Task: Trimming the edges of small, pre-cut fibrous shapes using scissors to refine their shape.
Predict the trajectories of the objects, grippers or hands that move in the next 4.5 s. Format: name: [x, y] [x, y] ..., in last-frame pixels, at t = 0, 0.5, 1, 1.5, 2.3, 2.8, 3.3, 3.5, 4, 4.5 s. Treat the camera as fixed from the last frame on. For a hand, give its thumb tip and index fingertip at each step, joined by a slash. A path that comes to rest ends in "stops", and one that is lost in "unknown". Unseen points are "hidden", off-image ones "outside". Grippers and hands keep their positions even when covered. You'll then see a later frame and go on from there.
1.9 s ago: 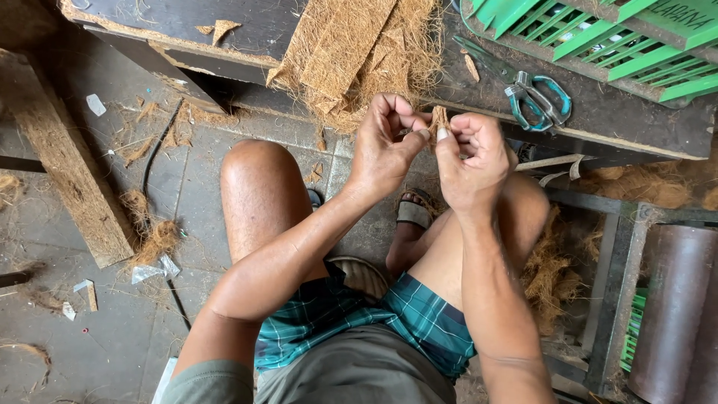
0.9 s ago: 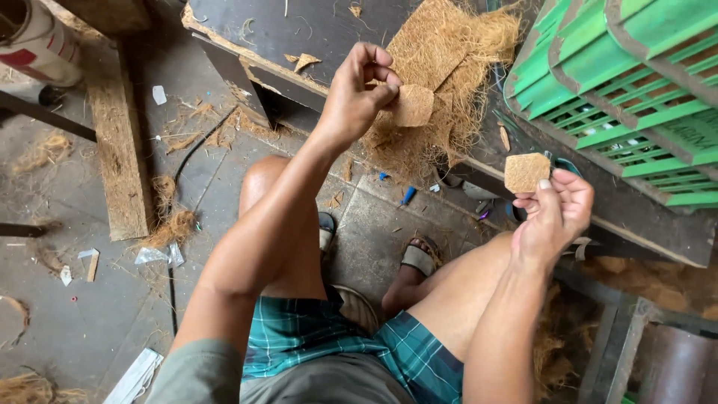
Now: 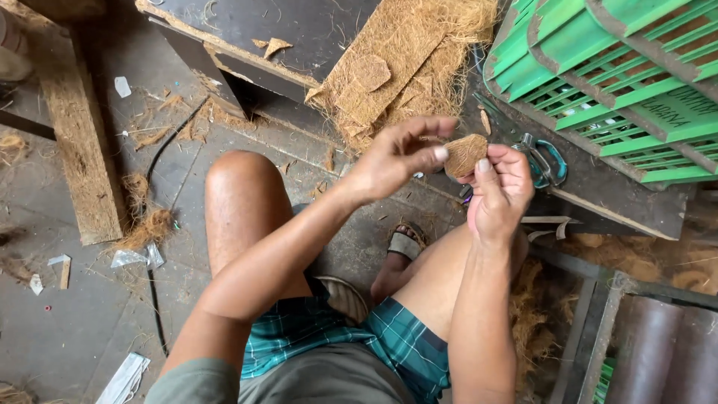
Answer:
small rounded coir cutout: hidden hidden hidden hidden [455, 152] [425, 119] [342, 19] [329, 7] outside outside
small rounded coir cutout: [466, 155] [449, 148] [453, 158] [461, 158] [459, 155] [508, 155] [486, 150] [483, 149] [476, 149] [464, 143]
left hand: [445, 158]/[456, 128] [438, 158]/[436, 144] [444, 163]/[446, 157] [441, 176]/[457, 163] [447, 164]/[447, 169] [404, 124]/[409, 132] [324, 11]/[332, 12] outside outside [305, 42]/[318, 19]
right hand: [485, 161]/[493, 149] [466, 161]/[483, 149] [478, 166]/[476, 161] [469, 170]/[475, 162] [452, 170]/[463, 159] [528, 163]/[526, 163] [503, 161]/[503, 156] [501, 159]/[499, 155] [496, 158]/[493, 154] [482, 155]/[480, 150]

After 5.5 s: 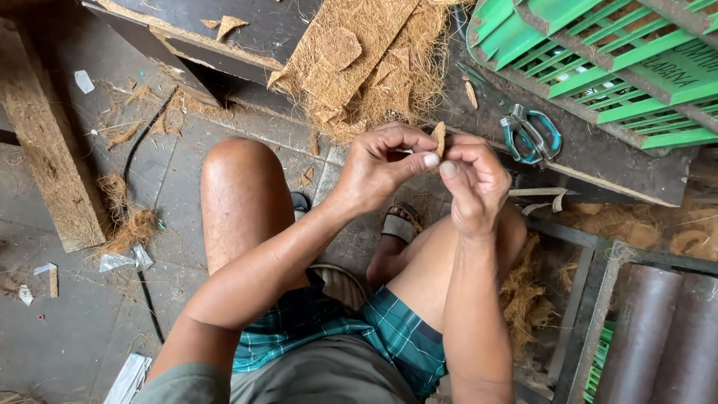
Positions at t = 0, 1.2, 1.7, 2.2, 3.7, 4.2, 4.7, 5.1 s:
small rounded coir cutout: hidden hidden [423, 133] [418, 136] [426, 38] stops
small rounded coir cutout: [439, 138] [432, 137] [425, 134] [468, 130] [401, 110] [402, 116] [403, 118] [410, 113]
left hand: [436, 162]/[434, 149] [437, 162]/[430, 147] [418, 151]/[418, 153] [387, 143]/[392, 149] [392, 126]/[395, 121] [398, 129]/[396, 105] [396, 126]/[395, 107] [408, 131]/[407, 116]
right hand: [443, 163]/[446, 159] [445, 153]/[441, 153] [438, 150]/[433, 153] [496, 134]/[490, 137] [414, 124]/[418, 110] [406, 136]/[417, 110] [410, 127]/[415, 116] [416, 121]/[426, 112]

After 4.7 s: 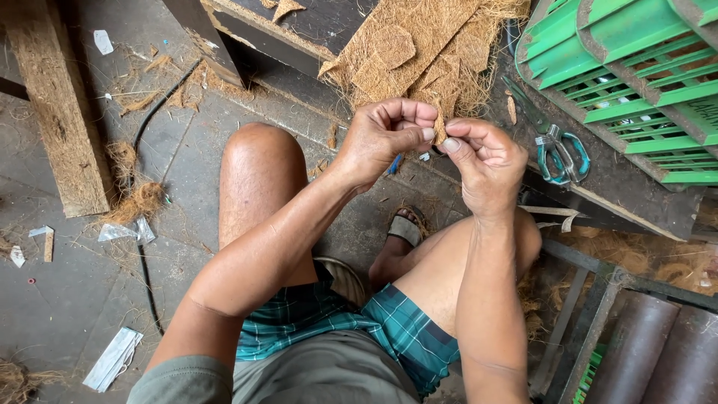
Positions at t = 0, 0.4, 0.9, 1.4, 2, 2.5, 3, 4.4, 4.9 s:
small rounded coir cutout: hidden [444, 123] [437, 112] [442, 106] [434, 83] hidden hidden hidden hidden
small rounded coir cutout: [440, 127] [448, 123] [525, 120] [526, 129] [535, 134] [589, 264] [569, 336] hidden [554, 369]
black metal crank handle: hidden hidden hidden hidden hidden hidden [545, 387] outside [473, 403]
upper brown press roller: [691, 359] [691, 359] [691, 359] [691, 359] [691, 359] [691, 359] [691, 359] [621, 375] [587, 361]
lower press roller with green patch: [636, 349] [636, 349] [636, 349] [636, 349] [636, 349] [636, 349] [636, 349] [689, 389] [637, 351]
left hand: [433, 134]/[433, 115] [446, 141]/[445, 126] [417, 110]/[423, 97] [424, 113]/[427, 90] [415, 56]/[429, 52] [523, 115]/[552, 86] [565, 327]/[565, 316] [564, 370]/[562, 358] [553, 366]/[551, 354]
right hand: [444, 137]/[451, 127] [451, 131]/[463, 124] [545, 131]/[553, 131] [530, 142]/[558, 128] [538, 158]/[548, 146] [597, 290]/[610, 280] [552, 379]/[546, 382] outside [456, 402]/[459, 403]

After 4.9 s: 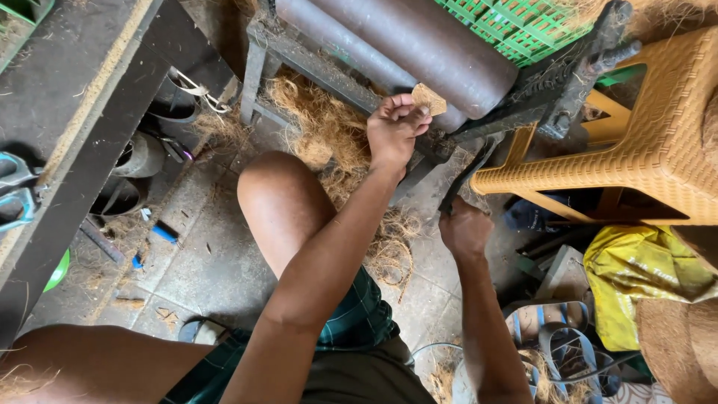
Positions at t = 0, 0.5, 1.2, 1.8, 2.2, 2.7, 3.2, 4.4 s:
small rounded coir cutout: [429, 100] [430, 102] [433, 106] [429, 104] [426, 102] [324, 137] outside outside
black metal crank handle: [457, 191] [545, 151] [456, 189] [541, 162] [453, 194] [436, 171] hidden hidden
upper brown press roller: [432, 43] [448, 48] [441, 48] [443, 50] [428, 50] [386, 1] stops
lower press roller with green patch: [365, 58] [389, 58] [374, 61] [388, 59] [365, 62] [389, 34] stops
left hand: [423, 103]/[413, 96] [426, 107]/[423, 90] [428, 110]/[419, 105] [427, 103]/[424, 92] [427, 112]/[414, 102] [318, 158]/[292, 129] outside outside
right hand: [448, 213]/[451, 208] [565, 157]/[572, 152] [445, 210]/[448, 211] [558, 172]/[561, 157] [446, 218]/[449, 212] [438, 195]/[454, 195] [262, 186]/[254, 164] [146, 284]/[129, 269]

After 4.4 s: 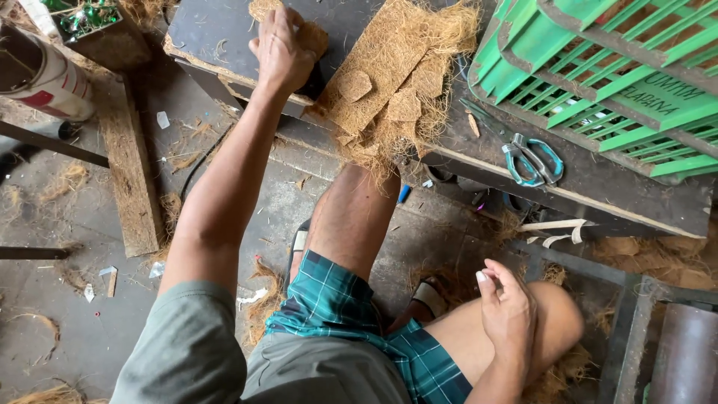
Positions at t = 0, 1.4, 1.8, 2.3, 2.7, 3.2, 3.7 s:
small rounded coir cutout: [264, 9] outside outside outside outside outside hidden
upper brown press roller: [685, 355] [685, 355] [685, 355] outside outside outside outside
lower press roller with green patch: outside outside outside [674, 394] outside outside outside
left hand: [303, 36]/[299, 24] outside outside outside outside outside outside
right hand: [483, 281]/[489, 264] outside outside outside outside outside outside

